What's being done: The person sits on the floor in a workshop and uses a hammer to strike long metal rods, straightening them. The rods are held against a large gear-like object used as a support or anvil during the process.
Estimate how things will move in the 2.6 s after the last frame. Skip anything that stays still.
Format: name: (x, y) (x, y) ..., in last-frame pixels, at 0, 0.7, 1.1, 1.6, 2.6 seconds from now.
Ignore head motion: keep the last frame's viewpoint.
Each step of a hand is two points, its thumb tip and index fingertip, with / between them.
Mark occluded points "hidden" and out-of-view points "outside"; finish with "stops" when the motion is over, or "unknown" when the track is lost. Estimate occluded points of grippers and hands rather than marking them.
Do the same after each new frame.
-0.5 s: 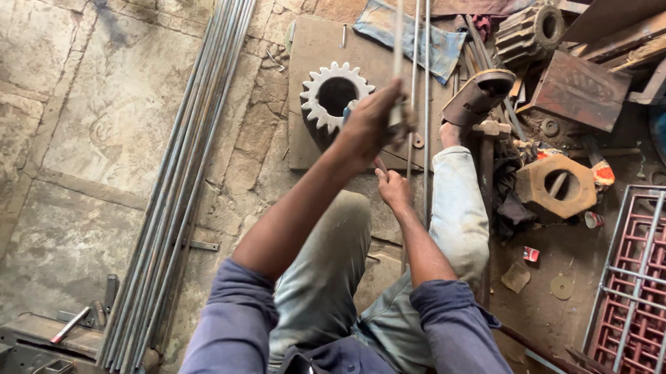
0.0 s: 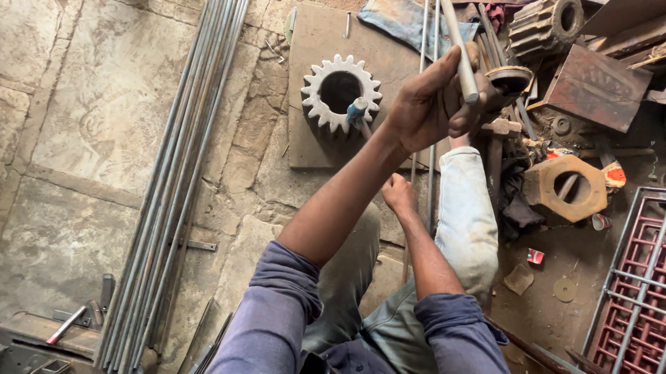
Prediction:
long thin metal rod: (457, 42) (344, 104) (358, 98) (366, 85) (384, 92)
blue-headed hammer: (366, 132) (401, 103) (422, 93) (472, 79) (385, 144)
left hand: (448, 50)/(472, 63) (316, 184)/(322, 195) (330, 169)/(333, 181) (346, 134)/(349, 150) (369, 153)/(376, 167)
right hand: (386, 176)/(388, 180) (407, 152)/(398, 170) (411, 140)/(402, 139) (427, 126)/(415, 128) (386, 178)/(393, 184)

